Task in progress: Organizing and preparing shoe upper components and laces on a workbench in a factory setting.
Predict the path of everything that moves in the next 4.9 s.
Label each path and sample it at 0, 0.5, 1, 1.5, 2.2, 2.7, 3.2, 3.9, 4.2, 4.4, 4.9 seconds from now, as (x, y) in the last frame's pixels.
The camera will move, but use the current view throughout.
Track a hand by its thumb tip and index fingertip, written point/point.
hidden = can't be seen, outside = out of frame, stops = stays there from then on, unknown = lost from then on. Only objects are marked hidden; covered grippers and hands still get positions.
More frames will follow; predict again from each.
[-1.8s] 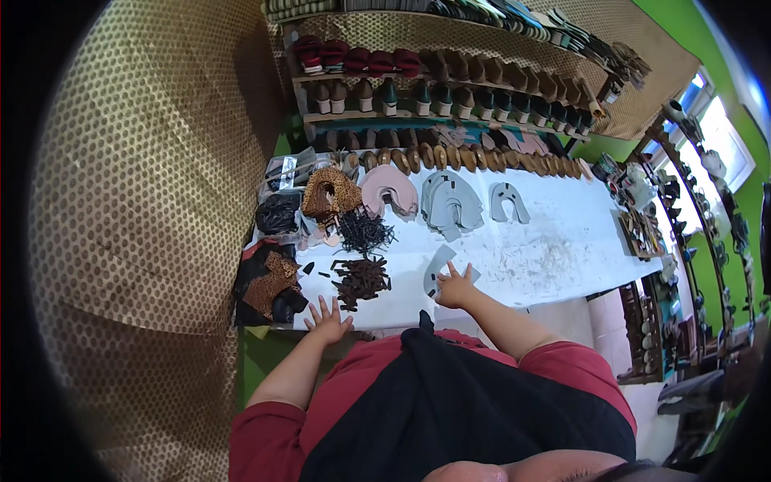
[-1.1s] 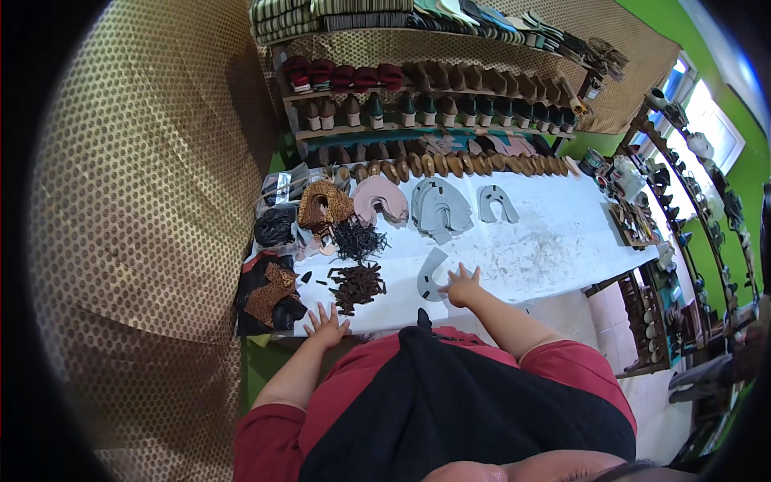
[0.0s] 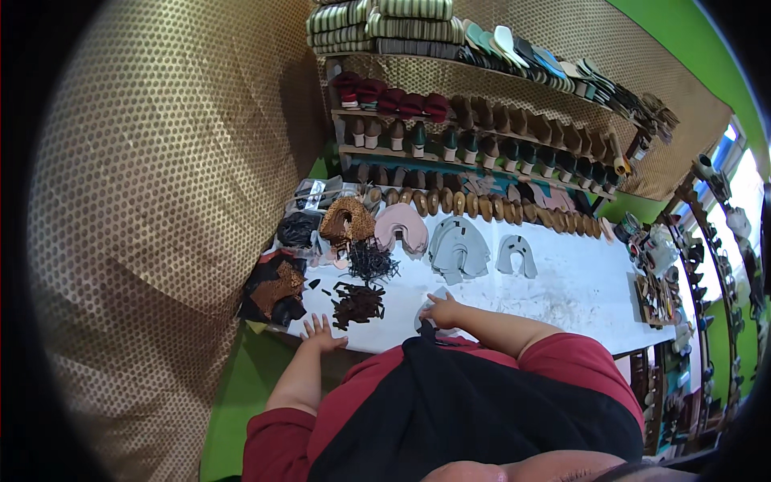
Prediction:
grey U-shaped shoe upper: (424, 312) (425, 311) (424, 312) (426, 312) (447, 303) (515, 279) (514, 246) (508, 248) (509, 247) (510, 245) (520, 250)
right hand: (438, 325)/(422, 318) (434, 332)/(420, 321) (435, 334)/(424, 321) (437, 326)/(431, 322) (455, 304)/(452, 299) (525, 280)/(523, 275) (519, 255)/(517, 254) (513, 248)/(519, 241) (511, 249)/(516, 245) (511, 250)/(516, 244) (525, 254)/(528, 245)

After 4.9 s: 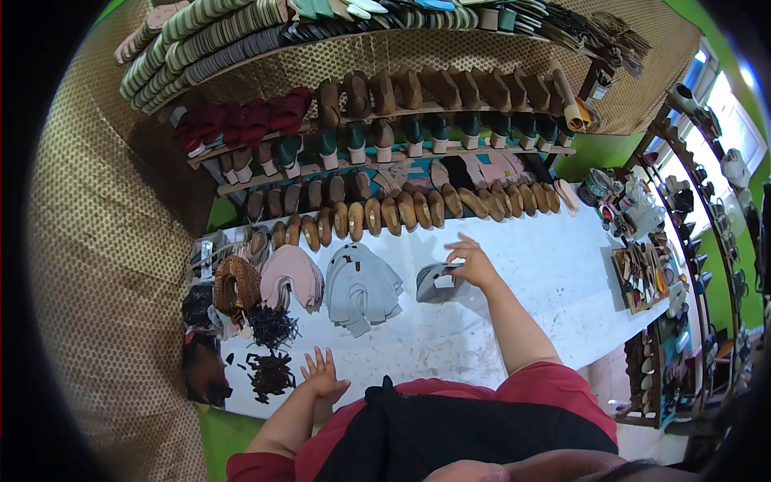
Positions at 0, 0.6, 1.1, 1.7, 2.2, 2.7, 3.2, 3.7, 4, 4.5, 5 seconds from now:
grey U-shaped shoe upper: hidden hidden hidden (358, 280) (357, 278) (356, 278) (375, 347) (349, 383) (346, 371) stops

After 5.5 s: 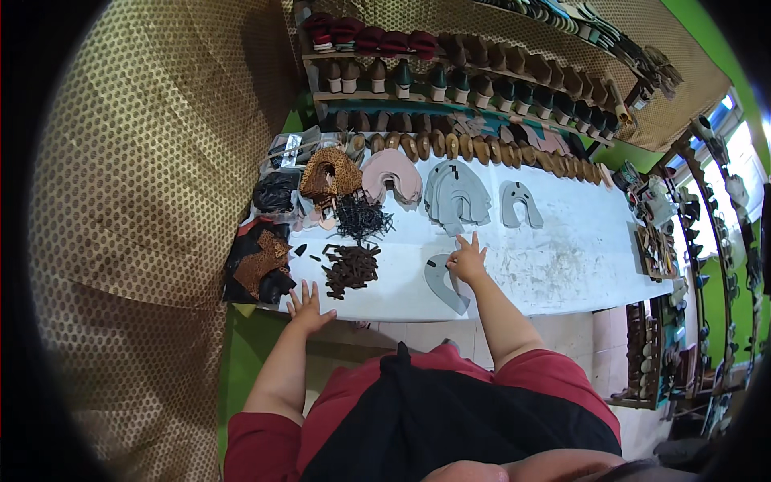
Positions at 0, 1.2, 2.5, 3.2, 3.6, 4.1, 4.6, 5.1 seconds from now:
left hand: (336, 316)/(313, 282) (426, 285)/(412, 268) (431, 268)/(428, 268) (436, 273)/(433, 271) (430, 273)/(429, 274) (426, 266)/(420, 252) (448, 292)/(440, 266) (381, 293)/(363, 267)
right hand: (450, 268)/(450, 265) (453, 284)/(442, 269) (454, 285)/(441, 270) (459, 282)/(450, 269) (459, 278)/(450, 264) (458, 277)/(450, 259) (456, 277)/(451, 253) (459, 270)/(459, 249)

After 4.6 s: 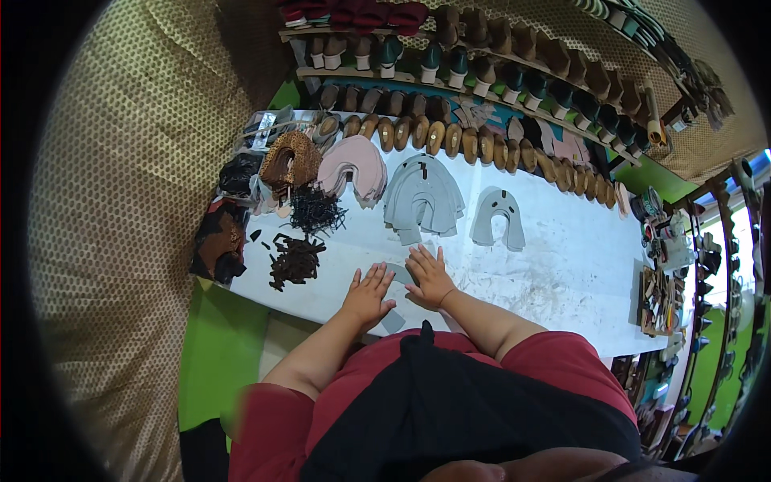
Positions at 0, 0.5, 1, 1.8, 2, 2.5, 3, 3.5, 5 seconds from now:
small dark brown strip: hidden hidden (338, 277) (336, 266) (373, 278) (389, 282) (387, 281) (384, 286) (381, 291)
left hand: (394, 302)/(392, 273) (327, 289)/(312, 261) (297, 308)/(268, 270) unknown
right hand: (406, 287)/(407, 261) (412, 281)/(418, 256) (339, 277)/(341, 273) (339, 271)/(341, 270) (375, 283)/(377, 282) (391, 288)/(394, 286) (390, 288)/(395, 288) (379, 311)/(384, 288) (380, 312)/(384, 291)

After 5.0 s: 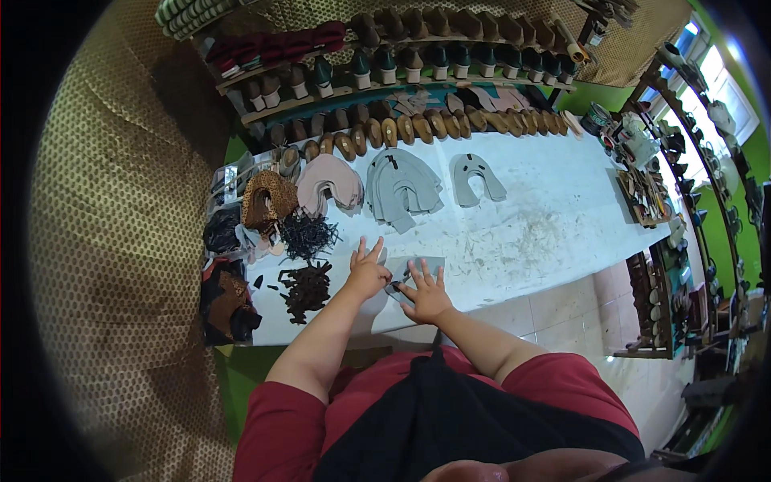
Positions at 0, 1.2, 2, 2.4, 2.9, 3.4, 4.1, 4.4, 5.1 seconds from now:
left hand: (383, 283)/(389, 280) (388, 276)/(389, 277) (397, 262)/(394, 253) (409, 284)/(404, 254) (377, 300)/(359, 270) (372, 303)/(356, 275) (366, 305)/(352, 280) unknown

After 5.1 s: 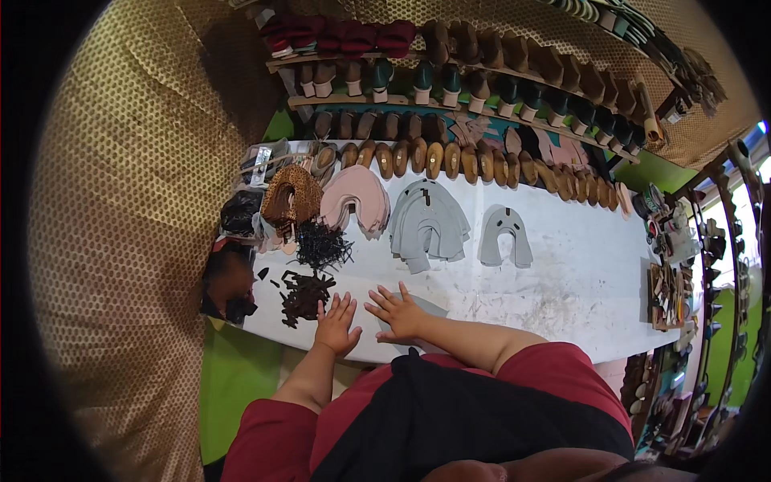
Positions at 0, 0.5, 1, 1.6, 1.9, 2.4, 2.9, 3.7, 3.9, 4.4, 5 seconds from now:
grey U-shaped shoe upper: (394, 308) (392, 317) (470, 264) (507, 222) stops
grey U-shaped shoe upper: hidden hidden hidden hidden hidden (423, 205) (421, 206) (461, 288) (437, 304) (402, 298) (405, 293)
right hand: (379, 337)/(366, 305) (387, 314)/(371, 297) (474, 268)/(472, 259) (515, 232)/(515, 227) (507, 219)/(509, 210) (483, 221)/(495, 203) (431, 213)/(427, 197) (478, 273)/(471, 268) (431, 292)/(428, 288) (407, 309)/(397, 284) (439, 299)/(442, 282)

